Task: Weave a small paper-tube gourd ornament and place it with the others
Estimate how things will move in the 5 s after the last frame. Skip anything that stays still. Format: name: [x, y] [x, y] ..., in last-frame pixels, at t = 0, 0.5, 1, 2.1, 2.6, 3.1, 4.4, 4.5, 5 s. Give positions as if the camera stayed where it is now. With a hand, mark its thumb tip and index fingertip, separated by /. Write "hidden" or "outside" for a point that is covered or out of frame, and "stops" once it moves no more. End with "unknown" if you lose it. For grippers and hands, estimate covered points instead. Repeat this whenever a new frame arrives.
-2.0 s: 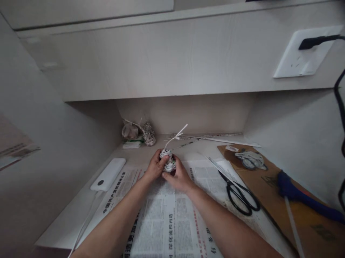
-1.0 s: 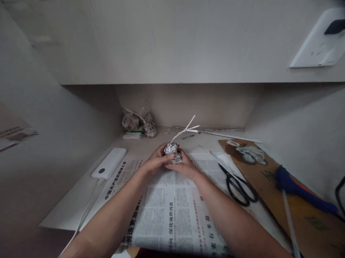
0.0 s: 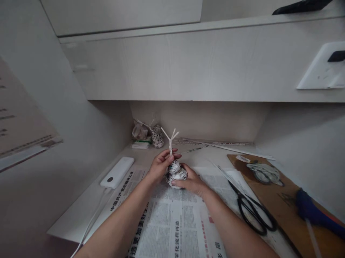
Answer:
woven paper gourd with thick white stem: [176, 174] [176, 169] [173, 144] [168, 135] stops
woven paper gourd with thin forked stem: [158, 139] [158, 139] hidden [160, 139] [160, 139] [172, 135] [185, 133] [185, 134] [182, 136]
left hand: [175, 157]/[175, 151] [173, 154]/[173, 152] [178, 142]/[173, 136] [159, 139]/[157, 142] [160, 139]/[157, 136] [174, 138]/[169, 131] [187, 134]/[182, 132] [187, 136]/[182, 132] [183, 137]/[179, 135]
right hand: [173, 182]/[175, 167] [171, 179]/[177, 163] [177, 170]/[181, 161] [178, 171]/[176, 171] stops

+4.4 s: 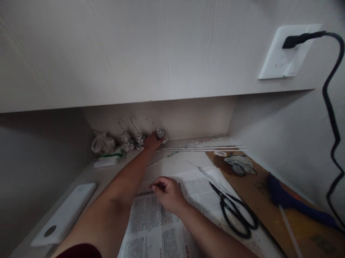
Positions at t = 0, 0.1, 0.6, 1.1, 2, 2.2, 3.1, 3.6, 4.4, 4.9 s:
woven paper gourd with thin forked stem: [161, 136] [161, 137] [158, 140] [154, 139] stops
bunch of long paper tubes: [198, 146] [198, 146] [198, 146] [198, 146] [197, 142] [193, 146] [184, 151] stops
paper tube with green markings: [167, 156] [167, 156] [167, 156] [167, 156] [167, 156] [167, 156] [143, 165] [128, 159] [128, 160] [154, 174]
left hand: [163, 137]/[157, 135] [163, 139]/[157, 136] [160, 141]/[154, 139] [153, 142]/[148, 136] [166, 153]/[168, 151] [161, 151]/[163, 149] [147, 173]/[149, 166] [140, 173]/[142, 167] [144, 178]/[148, 176] [155, 199]/[161, 201]
right hand: [154, 187]/[151, 188] [154, 187]/[151, 188] [154, 187]/[150, 188] [154, 187]/[151, 188] [153, 187]/[151, 188] [153, 187]/[150, 188] [150, 186]/[150, 190] [145, 198]/[147, 202] [145, 198]/[147, 204] [155, 188]/[150, 189]

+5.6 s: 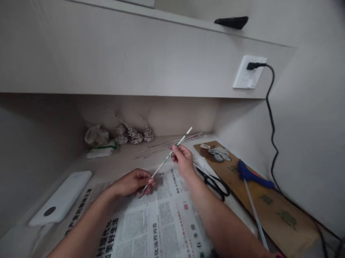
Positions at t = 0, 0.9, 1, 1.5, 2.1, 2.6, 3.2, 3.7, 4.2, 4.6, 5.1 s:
paper tube with green markings: [168, 158] [165, 151] [166, 152] [165, 151] [150, 156] [131, 146] [93, 173] [91, 175] [97, 177] [99, 178] [106, 175]
short white paper tube: hidden hidden hidden hidden hidden [186, 157] [168, 155] [177, 165] [181, 166] [176, 163] [170, 166]
left hand: [155, 180]/[155, 187] [155, 178]/[157, 184] [155, 179]/[157, 184] [155, 169]/[156, 175] [152, 173]/[160, 169] [150, 171]/[158, 165] [155, 173]/[157, 169] [154, 173]/[157, 169] [156, 175]/[159, 172] [154, 174]/[156, 170] [154, 173]/[155, 168]
right hand: [173, 145]/[170, 150] [155, 163]/[157, 167] [153, 164]/[157, 168] [155, 165]/[158, 170] [159, 159]/[160, 167] [187, 157]/[187, 156] [167, 153]/[166, 153] [171, 151]/[167, 151] [175, 151]/[174, 148] [166, 157]/[164, 157] [162, 171]/[158, 171]

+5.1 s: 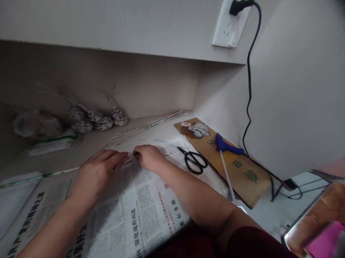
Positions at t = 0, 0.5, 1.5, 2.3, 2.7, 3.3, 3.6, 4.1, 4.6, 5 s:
paper tube with green markings: [49, 175] [28, 173] [46, 167] [64, 161] [59, 164] [40, 171] [40, 172] [46, 172] [49, 173] [55, 174]
short white paper tube: [148, 149] [156, 146] [145, 146] [143, 145] [144, 147] [147, 147] [147, 147] [148, 148] [142, 135] [147, 132]
left hand: [126, 160]/[128, 154] [123, 155]/[124, 151] [114, 155]/[116, 150] [109, 154]/[111, 147] [112, 155]/[112, 149] [113, 155]/[116, 149] [114, 156]/[118, 149] [118, 157]/[121, 152] [119, 157]/[121, 152] [122, 158]/[124, 154]
right hand: [139, 156]/[135, 156] [132, 150]/[128, 150] [125, 148]/[117, 148] [122, 150]/[111, 150] [123, 150]/[113, 151] [129, 151]/[119, 152] [129, 150]/[121, 151] [127, 151]/[124, 153] [135, 136]/[129, 139] [167, 113]/[149, 119]

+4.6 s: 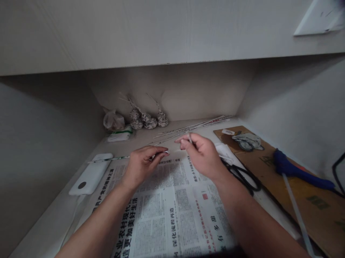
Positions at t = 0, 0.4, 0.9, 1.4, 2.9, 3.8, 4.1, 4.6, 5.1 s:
paper tube with green markings: [123, 158] [126, 160] [125, 160] [125, 162] [139, 151] [142, 150] [139, 150] [134, 153] [129, 156]
short white paper tube: [190, 139] [196, 138] [197, 138] [197, 138] [200, 142] [199, 142] [198, 144] [195, 145] [183, 164]
left hand: [166, 156]/[168, 152] [169, 157]/[170, 154] [167, 157]/[169, 152] [167, 157]/[169, 152] [169, 164]/[171, 160] [169, 162]/[169, 158] [167, 160]/[168, 157] [166, 157]/[167, 156] [169, 158]/[170, 154]
right hand: [185, 139]/[178, 141] [222, 119]/[200, 124] [222, 120]/[202, 124] [224, 121]/[203, 126] [222, 121]/[206, 129] [223, 122]/[206, 131] [219, 122]/[204, 132] [208, 123]/[195, 134] [179, 149]/[177, 148]

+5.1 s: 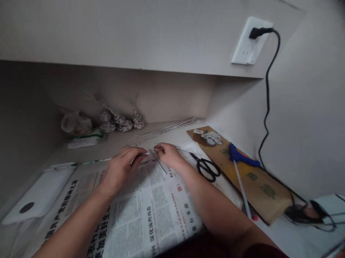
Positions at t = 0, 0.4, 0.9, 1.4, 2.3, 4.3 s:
paper tube with green markings: [100, 161] [92, 162] [88, 163] [87, 163] [77, 165] [113, 166]
short white paper tube: [160, 163] [155, 169] stops
thin white paper tube: [181, 148] [177, 147] [182, 147] [180, 146] [174, 147] [174, 153]
blue hot glue gun: [240, 156] [240, 156] [240, 156] [240, 156] [240, 156] [200, 179]
left hand: [146, 158]/[146, 154] [147, 159]/[147, 155] [144, 157]/[146, 155] [145, 158]/[148, 156] [141, 155]/[142, 153] [152, 167]/[157, 162]
right hand: [156, 149]/[154, 149] [173, 150]/[172, 150] [190, 151]/[191, 150] [186, 148]/[186, 147] [188, 148]/[189, 149] [202, 196]/[190, 190]

